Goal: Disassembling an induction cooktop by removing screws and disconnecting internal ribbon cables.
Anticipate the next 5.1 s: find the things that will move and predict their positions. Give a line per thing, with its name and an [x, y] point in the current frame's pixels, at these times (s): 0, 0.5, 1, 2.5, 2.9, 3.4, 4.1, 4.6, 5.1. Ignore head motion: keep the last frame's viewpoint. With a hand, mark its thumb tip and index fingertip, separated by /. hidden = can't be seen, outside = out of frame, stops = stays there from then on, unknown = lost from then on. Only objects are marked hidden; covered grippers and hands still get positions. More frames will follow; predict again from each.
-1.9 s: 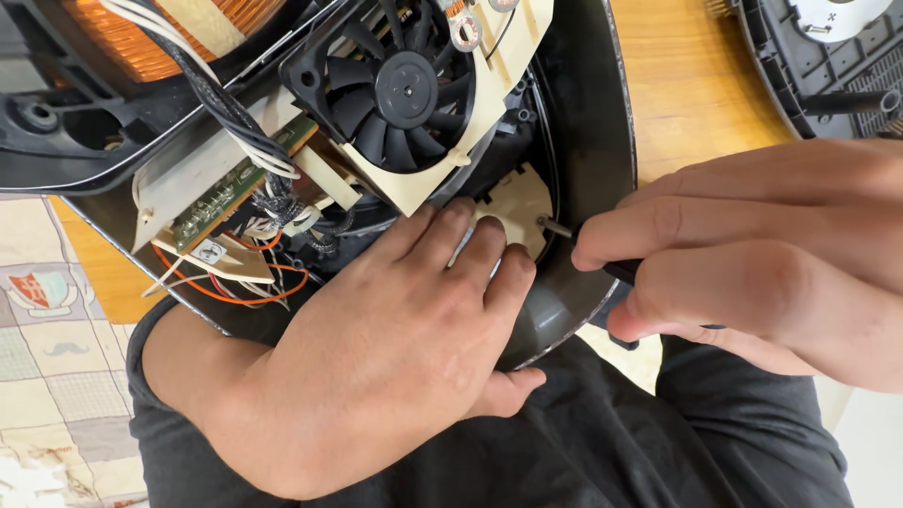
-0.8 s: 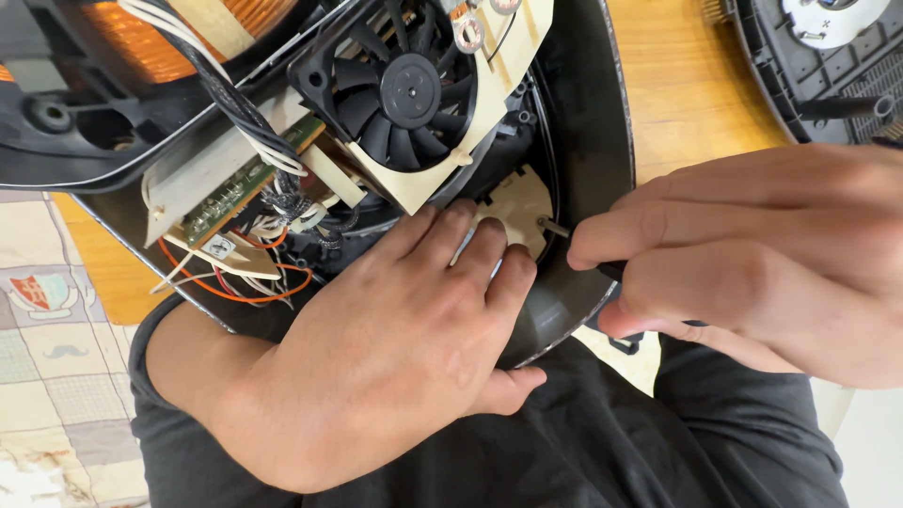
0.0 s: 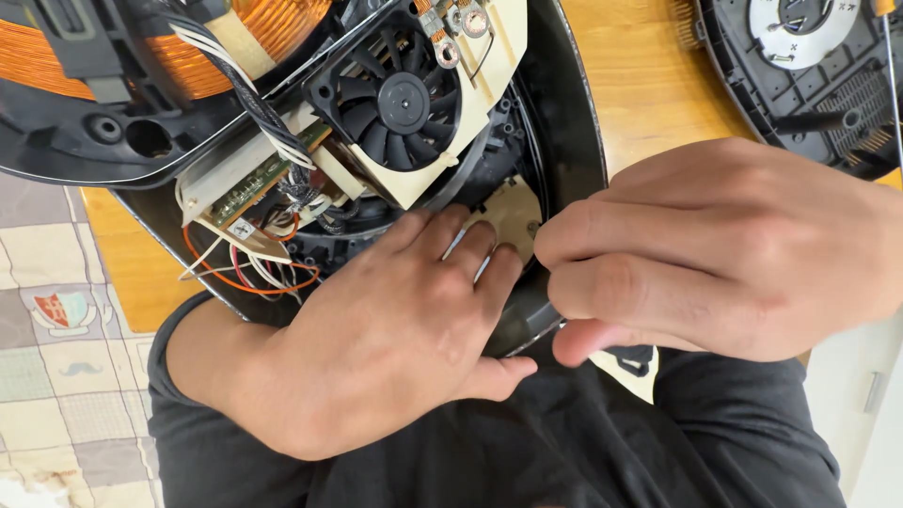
black-handled screwdriver: [598, 261] [614, 267] [601, 257] [585, 240] [584, 242] [586, 240] [587, 244] [590, 239] [591, 228]
left hand: [530, 376]/[496, 251] [532, 374]/[500, 257] [532, 377]/[500, 252] [549, 353]/[498, 280] [550, 352]/[495, 284] [549, 353]/[493, 282] [549, 356]/[497, 280] [546, 359]/[500, 274] [547, 359]/[504, 270]
right hand: [555, 345]/[574, 294] [576, 286]/[588, 288] [576, 370]/[576, 297] [574, 294]/[587, 270] [588, 303]/[575, 272] [578, 292]/[580, 271] [583, 291]/[575, 271] [592, 289]/[576, 267] [594, 287]/[581, 261]

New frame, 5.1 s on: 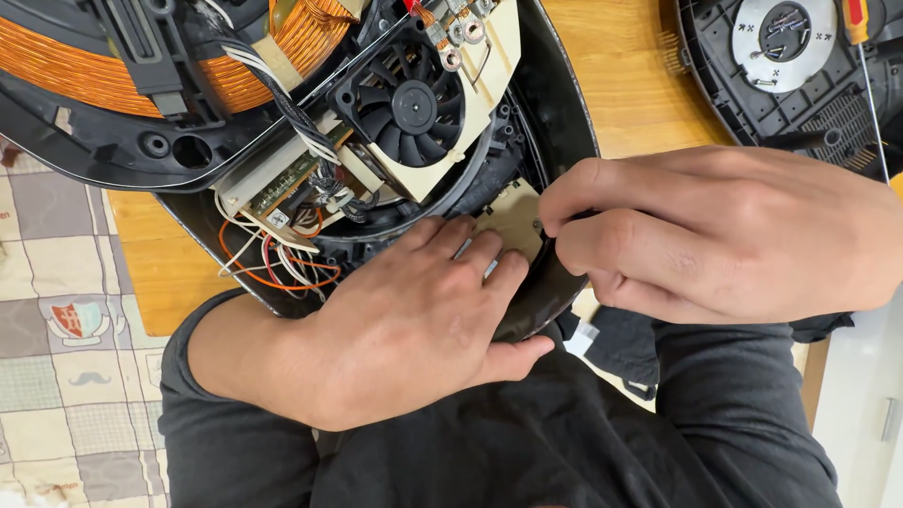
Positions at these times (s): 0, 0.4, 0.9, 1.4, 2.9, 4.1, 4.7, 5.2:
black-handled screwdriver: [584, 216] [588, 216] [587, 216] [586, 221] [608, 238] [594, 224] [588, 238] [609, 256]
right hand: [588, 270]/[576, 246] [590, 269]/[579, 246] [581, 270]/[582, 246] [573, 262]/[582, 245] [586, 256]/[584, 256] [592, 275]/[582, 259] [620, 284]/[573, 267] [649, 288]/[616, 281]

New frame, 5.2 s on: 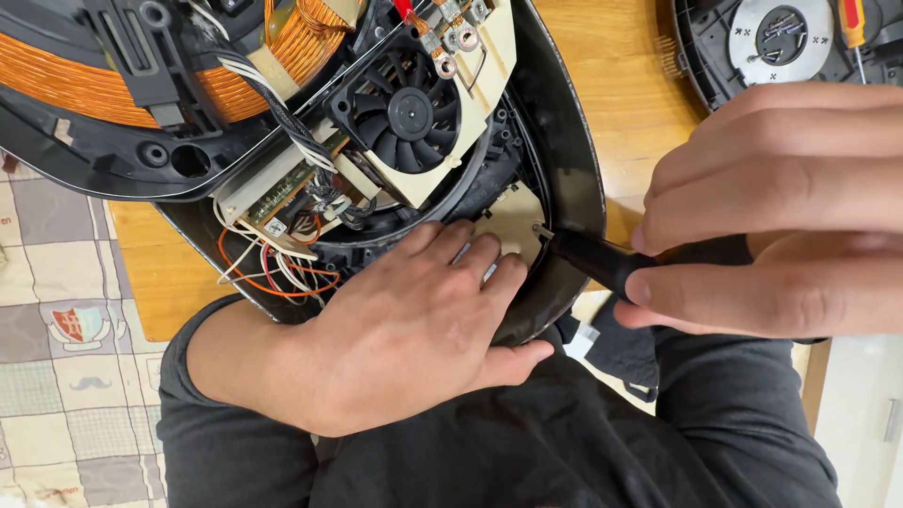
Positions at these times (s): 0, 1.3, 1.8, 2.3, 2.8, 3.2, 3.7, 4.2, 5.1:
black-handled screwdriver: [604, 261] [601, 250] [609, 250] [611, 254] [609, 261] [607, 238] [600, 237] [560, 271] [576, 282]
left hand: [548, 351]/[504, 268] [549, 349]/[502, 274] [549, 350]/[505, 270] [549, 349]/[502, 272] [552, 349]/[506, 269] [551, 348]/[505, 274] [543, 350]/[518, 260] [548, 310]/[580, 201] [535, 285]/[570, 238]
right hand: [643, 294]/[610, 286] [660, 290]/[642, 283] [652, 292]/[628, 282] [644, 310]/[616, 297] [602, 267]/[566, 277] [582, 277]/[571, 257] [592, 269]/[586, 268] [568, 337]/[582, 303] [547, 353]/[552, 348]

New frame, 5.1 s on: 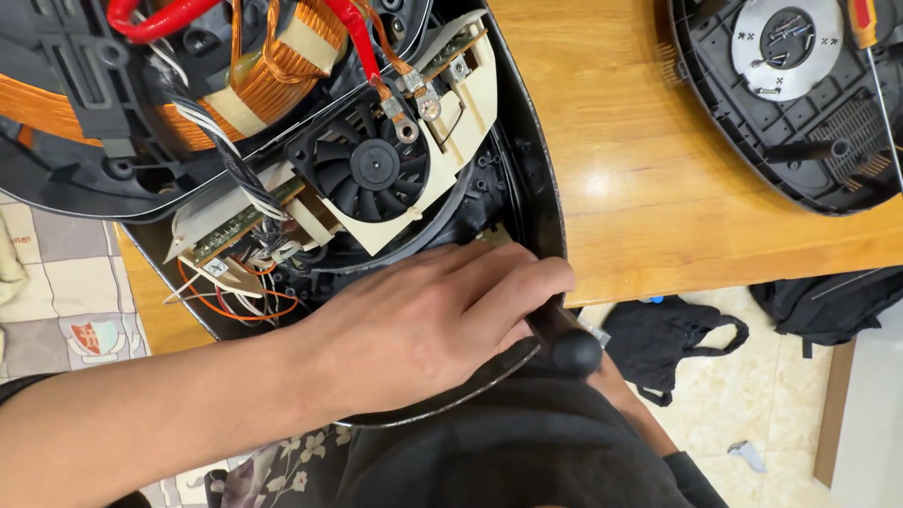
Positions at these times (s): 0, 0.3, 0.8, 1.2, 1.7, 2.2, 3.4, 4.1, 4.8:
black-handled screwdriver: [559, 333] [558, 343] [547, 334] [541, 344] [542, 346] [529, 326] [542, 310] [553, 379] [576, 367]
left hand: [519, 332]/[552, 290] [513, 330]/[552, 307] [525, 327]/[561, 291] [505, 320]/[557, 299] [499, 324]/[561, 304] [491, 316]/[524, 298] [497, 280]/[491, 298] [520, 261]/[505, 297] [458, 376]/[491, 321]
right hand: [555, 368]/[560, 363] [566, 353]/[580, 359] [583, 362]/[589, 367] [583, 364]/[588, 364] [581, 359]/[588, 362] [587, 358]/[590, 358] [571, 355]/[533, 339] [538, 364]/[547, 379] [572, 441]/[557, 370]

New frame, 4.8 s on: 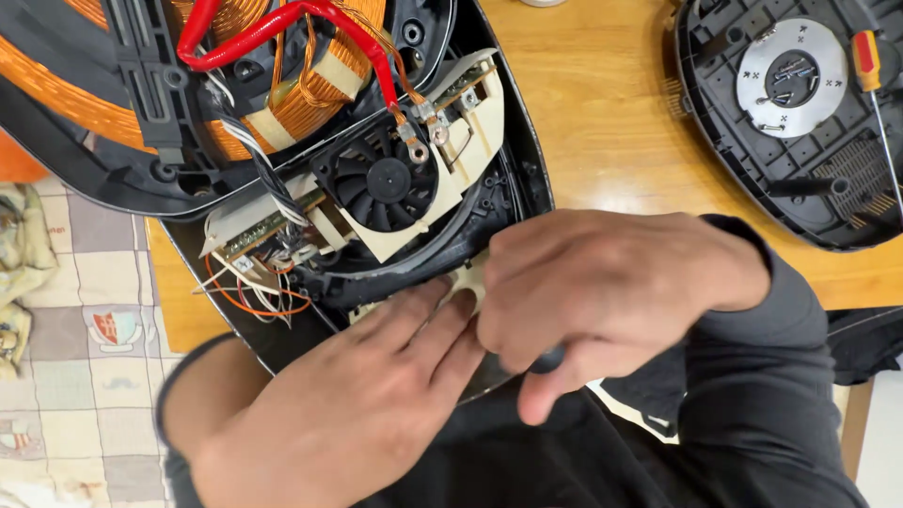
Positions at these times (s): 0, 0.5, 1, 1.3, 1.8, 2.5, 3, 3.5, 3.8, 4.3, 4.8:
black-handled screwdriver: [545, 358] [520, 323] [520, 305] [522, 326] [541, 318] [539, 324] [531, 317] [530, 316] [537, 315] stops
left hand: [446, 372]/[480, 323] [465, 349]/[475, 291] stops
right hand: [535, 422]/[530, 363] [567, 331]/[543, 371] [546, 351]/[516, 367] [559, 341]/[530, 377] [579, 318]/[562, 354] [568, 364]/[561, 359] [559, 344]/[548, 349] [565, 330]/[549, 353] [565, 346]/[553, 352] stops

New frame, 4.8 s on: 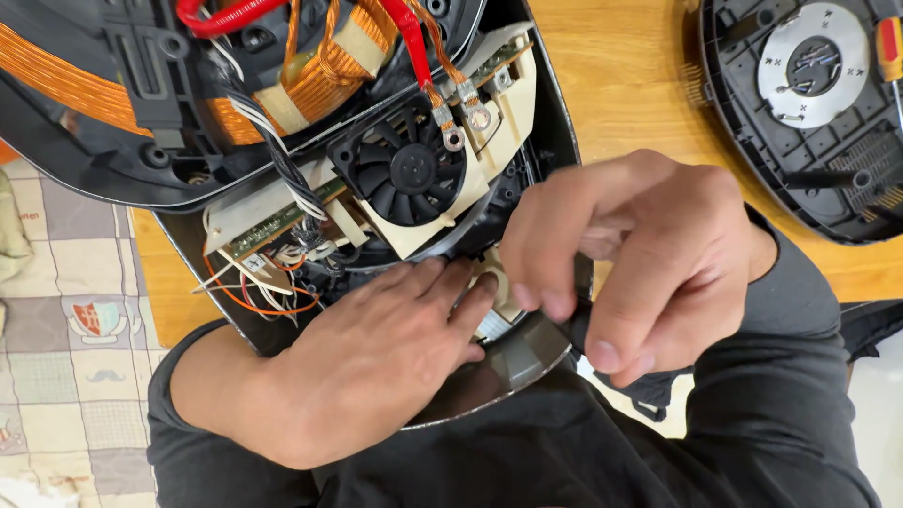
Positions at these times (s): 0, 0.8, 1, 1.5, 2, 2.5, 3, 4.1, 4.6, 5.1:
right hand: [614, 363]/[599, 359] [626, 321]/[591, 358] [614, 360]/[599, 356] [618, 355]/[598, 361] [618, 350]/[593, 359] [618, 344]/[592, 359] [619, 324]/[589, 356] [616, 364]/[594, 360] [611, 359]/[595, 360] [612, 357]/[593, 365]

